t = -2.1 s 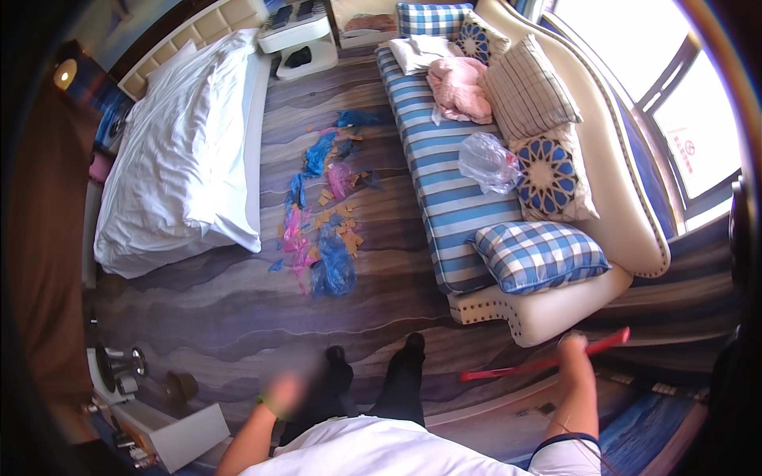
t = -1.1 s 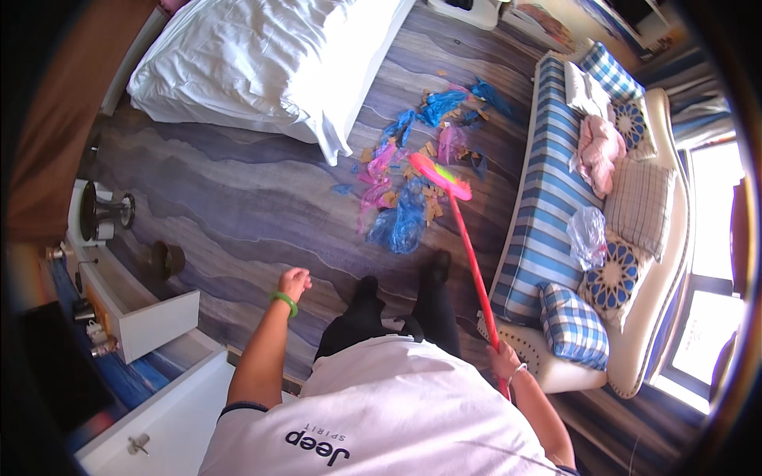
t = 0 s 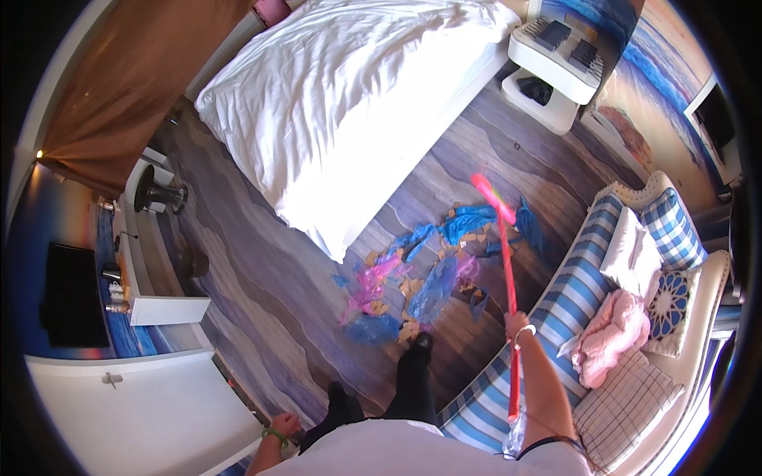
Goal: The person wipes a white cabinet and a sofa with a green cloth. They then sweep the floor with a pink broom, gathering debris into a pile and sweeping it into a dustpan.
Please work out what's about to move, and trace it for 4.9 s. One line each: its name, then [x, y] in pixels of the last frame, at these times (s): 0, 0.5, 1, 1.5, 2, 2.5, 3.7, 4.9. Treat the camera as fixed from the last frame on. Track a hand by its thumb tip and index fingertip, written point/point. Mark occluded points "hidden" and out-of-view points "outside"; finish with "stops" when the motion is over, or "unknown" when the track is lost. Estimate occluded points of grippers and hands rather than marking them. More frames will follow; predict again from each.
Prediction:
pink broom: [510, 286] [467, 371] [449, 349] [429, 389] [369, 429] [465, 377] [486, 388] [521, 312]
translucent light blue plastic bag: [374, 328] [374, 328] [374, 328] [374, 328] [339, 367] [353, 375] stops
bright blue plastic bag: [468, 221] [468, 221] [441, 239] [357, 313] [310, 354] [338, 327] stops
dark blue plastic bag: [527, 224] [527, 224] [527, 224] [527, 224] [527, 224] [527, 224] [527, 224] [471, 269]
pink plastic bag: [462, 271] [430, 315] [421, 320] [421, 320] [364, 360] stops
brown cardboard scraps: [411, 292] [418, 286] [413, 295] [374, 329] [353, 356] [356, 335] stops
left hand: [295, 415]/[298, 419] [298, 397]/[300, 400] [289, 395]/[293, 397] [284, 409]/[287, 411] [266, 426]/[269, 429] [275, 414]/[277, 416] [326, 377]/[327, 379] [373, 402]/[374, 405]
right hand: [507, 314]/[506, 327] [474, 398]/[479, 407] [449, 368]/[457, 364] [425, 420]/[437, 421] [372, 460]/[381, 462] [455, 408]/[459, 408] [474, 427]/[480, 427] [534, 349]/[539, 344]

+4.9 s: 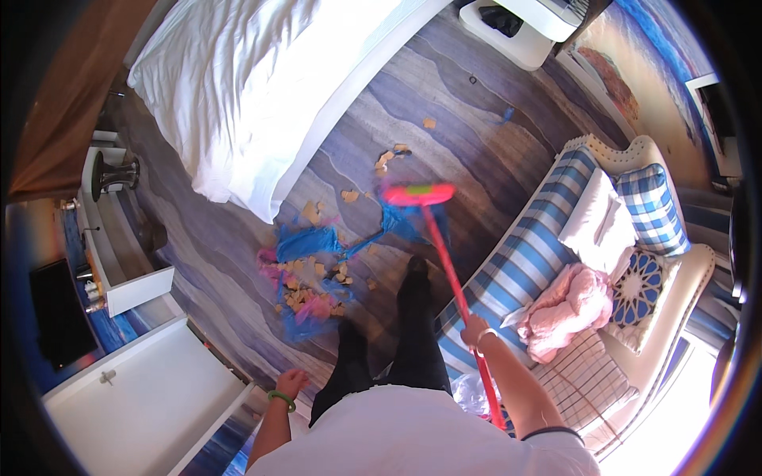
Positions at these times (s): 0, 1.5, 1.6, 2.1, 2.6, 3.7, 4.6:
pink broom: [455, 283] [413, 340] [395, 349] [396, 327] [394, 266] [377, 308] [569, 168]
dark blue plastic bag: [411, 221] [383, 262] [353, 276] [351, 283] stops
left hand: [302, 371]/[305, 373] [305, 380]/[308, 381] [302, 381]/[306, 383] [296, 401]/[301, 404] [305, 401]/[310, 401] [309, 397]/[314, 398] [335, 364]/[337, 367]
right hand: [466, 328]/[473, 321] [425, 373]/[433, 374] [418, 386]/[427, 385] [410, 352]/[413, 355] [398, 292]/[399, 293] [398, 349]/[400, 345] [565, 192]/[564, 196]

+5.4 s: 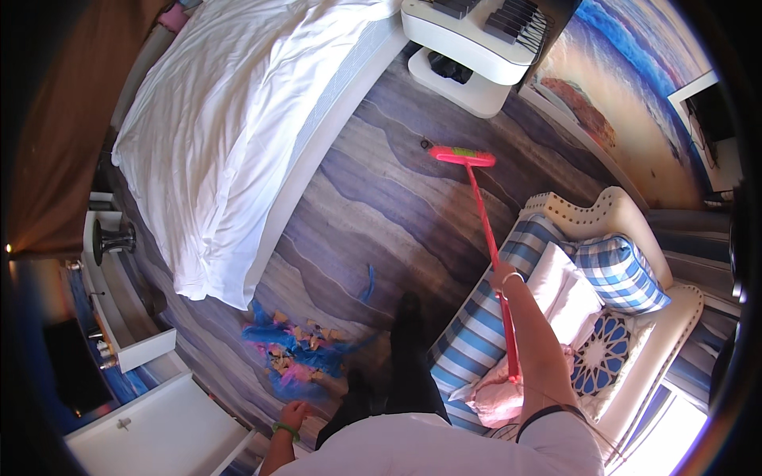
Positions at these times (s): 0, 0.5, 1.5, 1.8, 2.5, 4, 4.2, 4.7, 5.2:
pink broom: [493, 250] [460, 285] [550, 199] [562, 185] [547, 189] [454, 126] [405, 190] [440, 179] [344, 272]
black hair tie: [425, 144] [425, 144] [425, 144] [426, 150] [424, 148] [348, 149] [332, 232] [354, 372] hidden
left hand: [304, 404]/[308, 406] [315, 340]/[313, 343] [418, 148]/[418, 148] [424, 151]/[422, 150] [422, 150]/[421, 147] [358, 148]/[362, 148] [335, 231]/[338, 229] [359, 368]/[362, 376] [367, 446]/[359, 436]
right hand: [497, 295]/[495, 288] [476, 331]/[481, 326] unknown

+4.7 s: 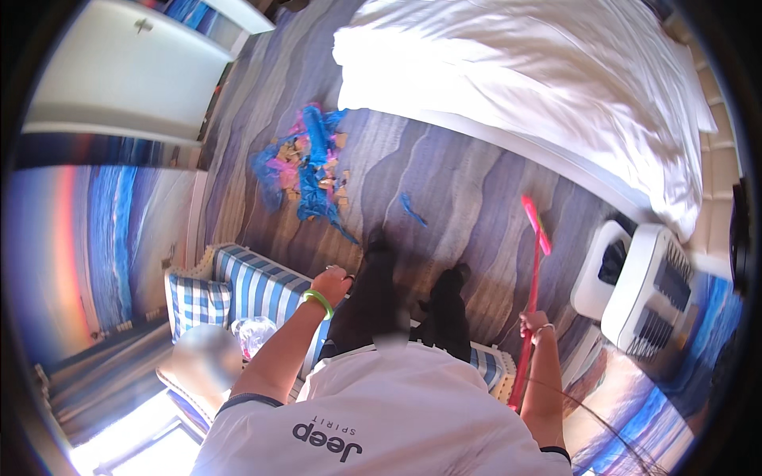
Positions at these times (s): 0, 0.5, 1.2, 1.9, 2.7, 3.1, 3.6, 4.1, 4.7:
pink broom: [532, 300] [444, 240] [318, 97] [307, 92] [336, 191] [359, 216] [360, 241] [350, 242] [239, 166]
pink plastic bag: hidden [290, 132] [290, 132] [290, 132] [290, 132] [290, 132] [290, 132] [290, 132] [268, 132]
small blue plastic strip: [412, 209] [412, 209] [412, 209] [412, 209] [412, 209] [412, 209] [380, 202] [292, 175] hidden
left hand: [352, 278]/[343, 281] [273, 312]/[280, 300] [268, 276]/[270, 269] [265, 256]/[267, 262] [238, 291]/[242, 288] [245, 296]/[249, 295] [246, 301]/[249, 300] [220, 284]/[223, 282] [196, 275]/[199, 272]
right hand: [518, 316]/[518, 318] [443, 264]/[451, 271] [333, 110]/[344, 110] [312, 102]/[320, 97] [329, 200]/[335, 207] [355, 241]/[362, 247] [355, 264]/[362, 266] [342, 249]/[344, 250] [239, 175]/[240, 175]

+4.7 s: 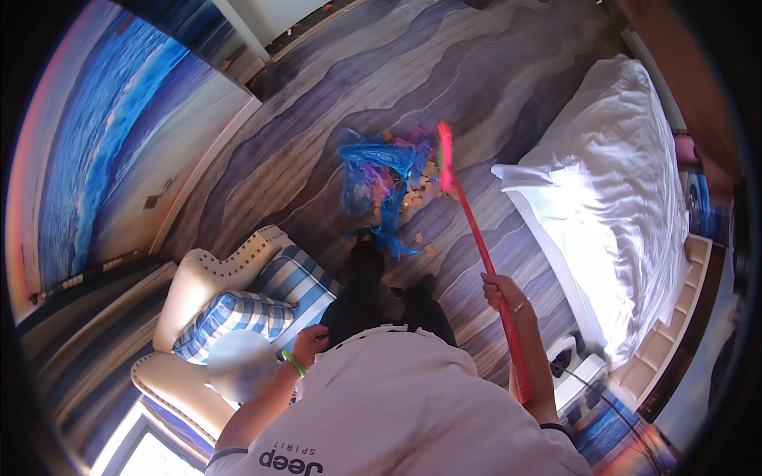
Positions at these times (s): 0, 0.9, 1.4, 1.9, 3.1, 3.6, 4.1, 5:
pink broom: [487, 259] [534, 224] [526, 191] [522, 267] [489, 316] [508, 293] [520, 307] [538, 333]
brown cardboard scraps: [413, 196] [413, 196] [413, 196] [413, 196] [413, 196] [443, 240] [421, 164] [421, 164]
left hand: [329, 340]/[329, 334] [430, 357]/[427, 351] [449, 361]/[446, 355] [450, 374]/[448, 368] [449, 401]/[446, 398] [451, 408]/[449, 402] [455, 398]/[455, 395] [547, 325]/[546, 316]
right hand: [485, 272]/[494, 281] [534, 238]/[542, 240] [525, 203]/[533, 206] [543, 285]/[560, 282] [510, 322]/[522, 315] [523, 308]/[534, 304] [523, 318]/[530, 319] [550, 318]/[539, 318]

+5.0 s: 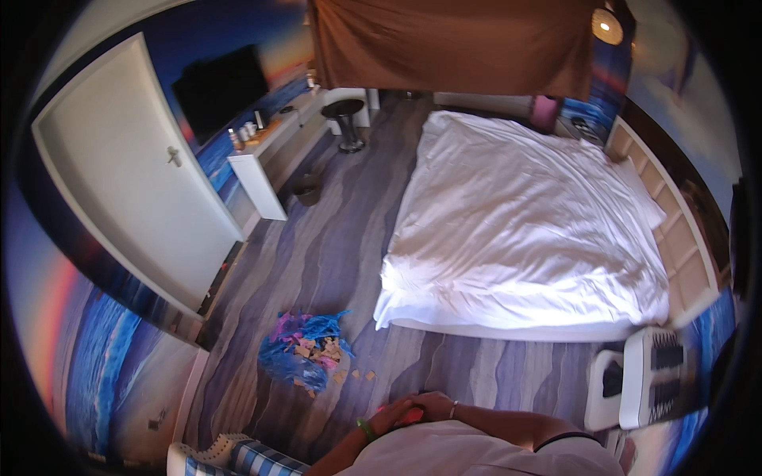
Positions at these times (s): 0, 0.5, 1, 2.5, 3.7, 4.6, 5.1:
pink broom: [411, 415] [400, 428] [369, 418] [385, 418] [598, 380] [445, 395] [368, 391]
left hand: [405, 404]/[412, 397] [394, 441]/[404, 432] [396, 432]/[395, 428] [406, 423]/[394, 433] [602, 388]/[603, 385] [422, 436]/[422, 435] [351, 429]/[350, 427]
right hand: [409, 396]/[401, 403] [470, 467]/[476, 470] [453, 439]/[455, 439] [471, 461]/[471, 458] [584, 376]/[584, 380] [418, 400]/[424, 404] [352, 391]/[357, 394]

